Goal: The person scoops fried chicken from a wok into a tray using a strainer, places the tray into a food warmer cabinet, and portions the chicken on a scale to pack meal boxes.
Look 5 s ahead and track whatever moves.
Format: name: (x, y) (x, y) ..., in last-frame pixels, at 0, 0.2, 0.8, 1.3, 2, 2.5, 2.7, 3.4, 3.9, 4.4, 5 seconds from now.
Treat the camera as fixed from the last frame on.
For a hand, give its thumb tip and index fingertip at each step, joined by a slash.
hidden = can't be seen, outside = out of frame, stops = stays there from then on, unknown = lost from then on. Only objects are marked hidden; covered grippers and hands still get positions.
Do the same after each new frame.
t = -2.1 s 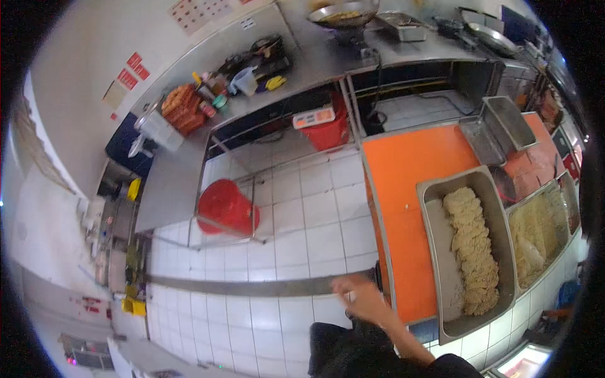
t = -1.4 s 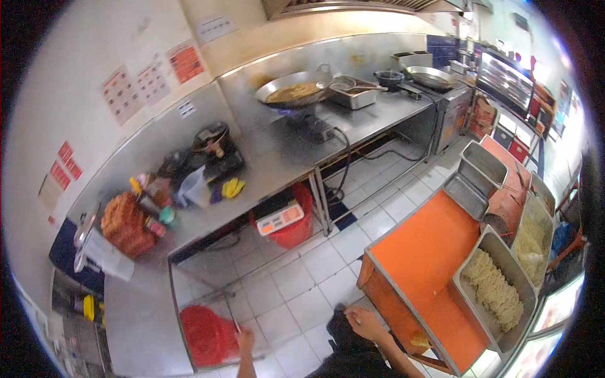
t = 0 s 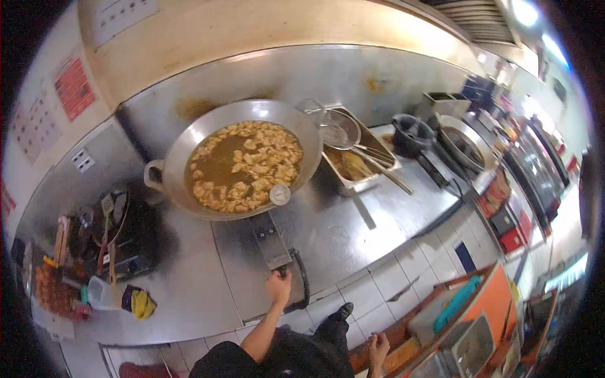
large long-handled mesh strainer: (340, 132) (340, 132) (340, 132) (336, 131) (347, 99) (275, 88) (265, 110) (266, 135) (265, 123) (271, 148) (256, 122)
small wire-handled skimmer: hidden (377, 156) (377, 156) (360, 142) (301, 90) (219, 172) (237, 170) (253, 113) (236, 178) (246, 147) (250, 129)
left hand: (286, 269)/(280, 274) (290, 268)/(284, 275) (388, 162)/(390, 163) (368, 141)/(373, 141) (322, 144)/(317, 152) (227, 209)/(229, 216) (233, 196)/(236, 201) (246, 164)/(240, 163) (230, 212)/(230, 217) (251, 188)/(252, 192) (246, 180)/(239, 173)
right hand: (375, 333)/(374, 333) (397, 282)/(395, 283) (425, 194)/(421, 197) (413, 182)/(403, 187) (416, 166)/(414, 171) (394, 128)/(395, 127) (380, 134)/(384, 134) (374, 142)/(376, 155) (384, 136)/(391, 143) (381, 151)/(382, 169) (362, 161)/(366, 167)

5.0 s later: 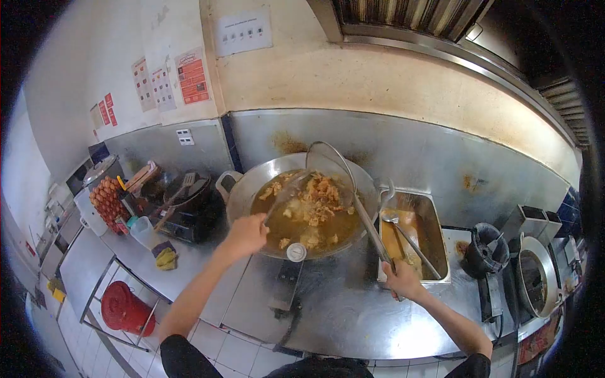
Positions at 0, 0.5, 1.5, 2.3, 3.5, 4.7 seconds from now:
large long-handled mesh strainer: (333, 180) (350, 166) (352, 180) (321, 196) (320, 215) (324, 202)
small wire-handled skimmer: (292, 187) (261, 187) (266, 178) (284, 167) (259, 220) (248, 197)
left hand: (263, 226)/(265, 217) (252, 207)/(252, 213) (262, 201)/(262, 207) (261, 201)/(260, 199) (247, 249)/(250, 252) (237, 225)/(233, 229)
right hand: (383, 262)/(388, 270) (404, 259)/(411, 259) (401, 258)/(406, 269) (384, 244)/(375, 255) (404, 255)/(399, 274) (376, 258)/(365, 268)

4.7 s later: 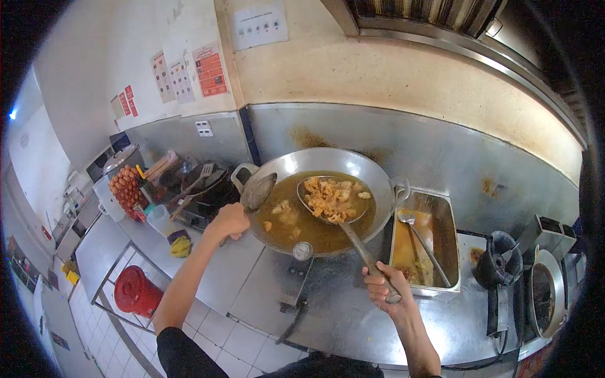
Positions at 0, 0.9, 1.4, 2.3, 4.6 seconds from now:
large long-handled mesh strainer: (332, 201) (354, 203) (339, 197) (330, 194) hidden
small wire-handled skimmer: (258, 192) (286, 195) (308, 170) (310, 162) hidden
left hand: (246, 219)/(242, 222) (276, 211)/(280, 212) (289, 198)/(290, 201) (293, 182)/(290, 183) outside
right hand: (380, 262)/(368, 271) (387, 265)/(376, 275) (363, 263)/(351, 270) (337, 263)/(324, 268) outside

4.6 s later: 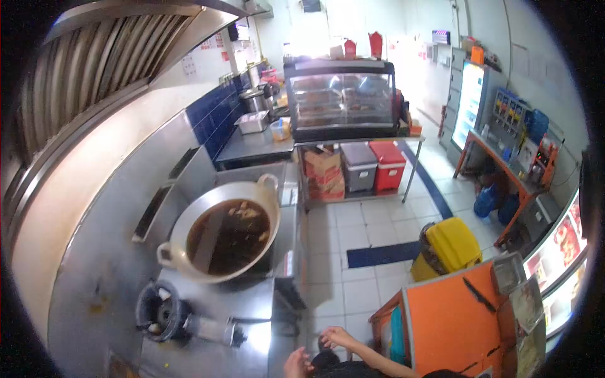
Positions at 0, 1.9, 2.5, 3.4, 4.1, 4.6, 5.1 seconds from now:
steel tray with fried crumbs: hidden hidden (370, 93) (383, 92) (349, 131) (349, 217) (313, 327)
sliding glass warmer door: (365, 102) (367, 90) (316, 105) (316, 105) (316, 105) hidden hidden
left hand: (297, 352)/(303, 350) (384, 88)/(385, 88) (364, 94)/(360, 94) (373, 88)/(373, 91) (361, 127)/(360, 130) (379, 195)/(378, 201) (367, 311)/(368, 313)
right hand: (325, 330)/(322, 332) (371, 95)/(368, 96) (383, 81)/(380, 84) (397, 94)/(397, 96) (371, 124)/(368, 125) (348, 184)/(344, 188) (303, 283)/(300, 289)

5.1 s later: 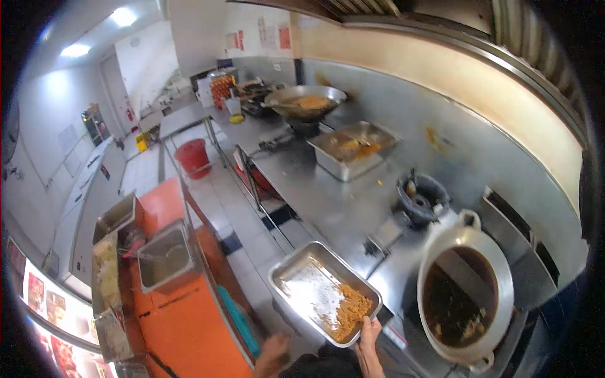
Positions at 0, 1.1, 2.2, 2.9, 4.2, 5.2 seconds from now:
large long-handled mesh strainer: (308, 103) (308, 103) (292, 96) (293, 94) (287, 90) (280, 87)
steel tray with fried crumbs: (324, 292) (324, 191) stops
left hand: (288, 336)/(286, 336) (244, 179)/(247, 181) (223, 176)/(224, 179) (256, 141)/(256, 143) (222, 188)/(221, 192) (220, 181)/(215, 182)
right hand: (362, 314)/(360, 308) (279, 140)/(274, 146) (260, 97)/(256, 98) stops

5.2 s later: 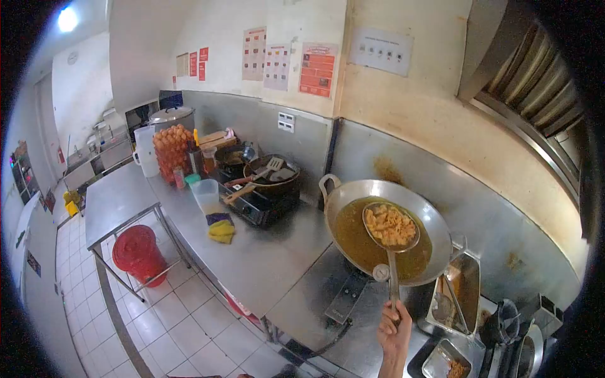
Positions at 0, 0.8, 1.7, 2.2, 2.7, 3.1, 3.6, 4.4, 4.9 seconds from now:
large long-handled mesh strainer: (390, 228) (394, 230) (412, 237) (421, 240) (454, 249) (456, 247) (452, 234) (445, 233) (451, 232)

